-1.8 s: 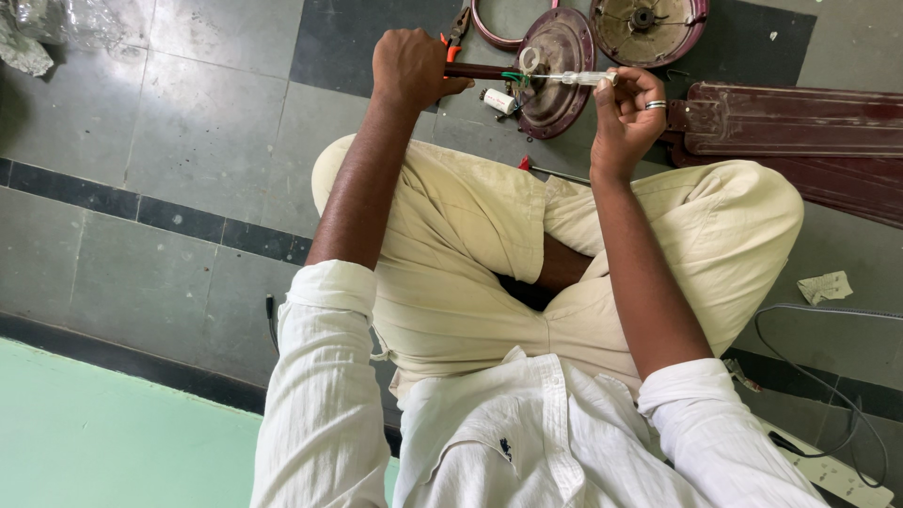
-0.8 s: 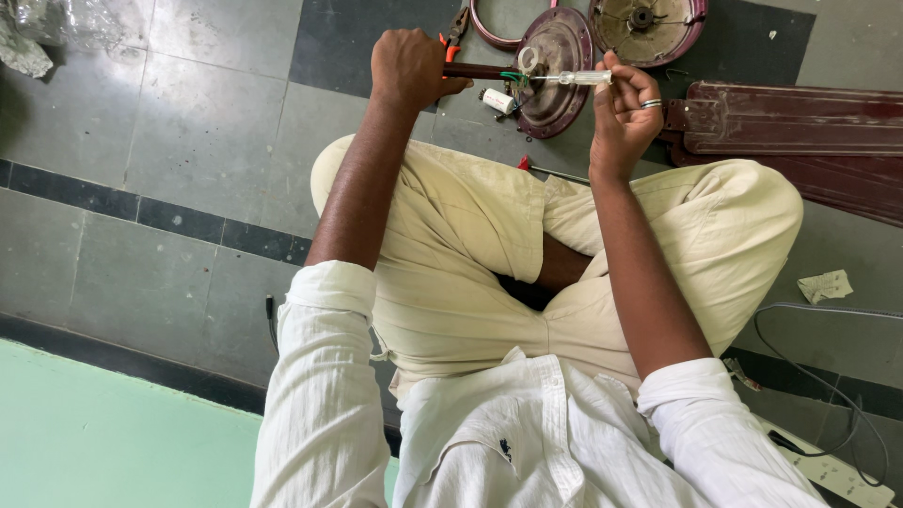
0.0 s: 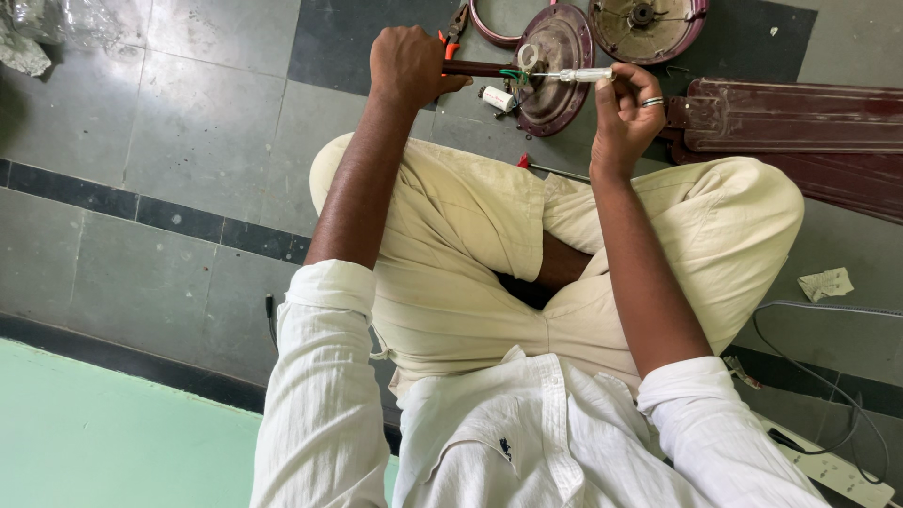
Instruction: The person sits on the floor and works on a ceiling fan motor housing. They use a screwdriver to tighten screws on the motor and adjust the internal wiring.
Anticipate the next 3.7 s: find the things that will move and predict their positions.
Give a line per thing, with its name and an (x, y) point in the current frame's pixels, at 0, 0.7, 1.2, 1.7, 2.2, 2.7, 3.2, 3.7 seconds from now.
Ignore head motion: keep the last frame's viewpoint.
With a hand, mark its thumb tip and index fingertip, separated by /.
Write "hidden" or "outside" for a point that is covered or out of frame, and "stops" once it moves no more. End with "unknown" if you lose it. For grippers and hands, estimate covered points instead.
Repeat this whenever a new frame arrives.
clear-handled tester screwdriver: (578, 75) (580, 74) (579, 74) (578, 75) (634, 114) (625, 92) (613, 94) (607, 103)
right hand: (604, 82)/(619, 69) (604, 84)/(622, 65) (609, 79)/(621, 66) (608, 77)/(621, 71) (673, 71)/(670, 62) (537, 71)/(556, 65) (531, 73)/(544, 68) (536, 72)/(547, 69)

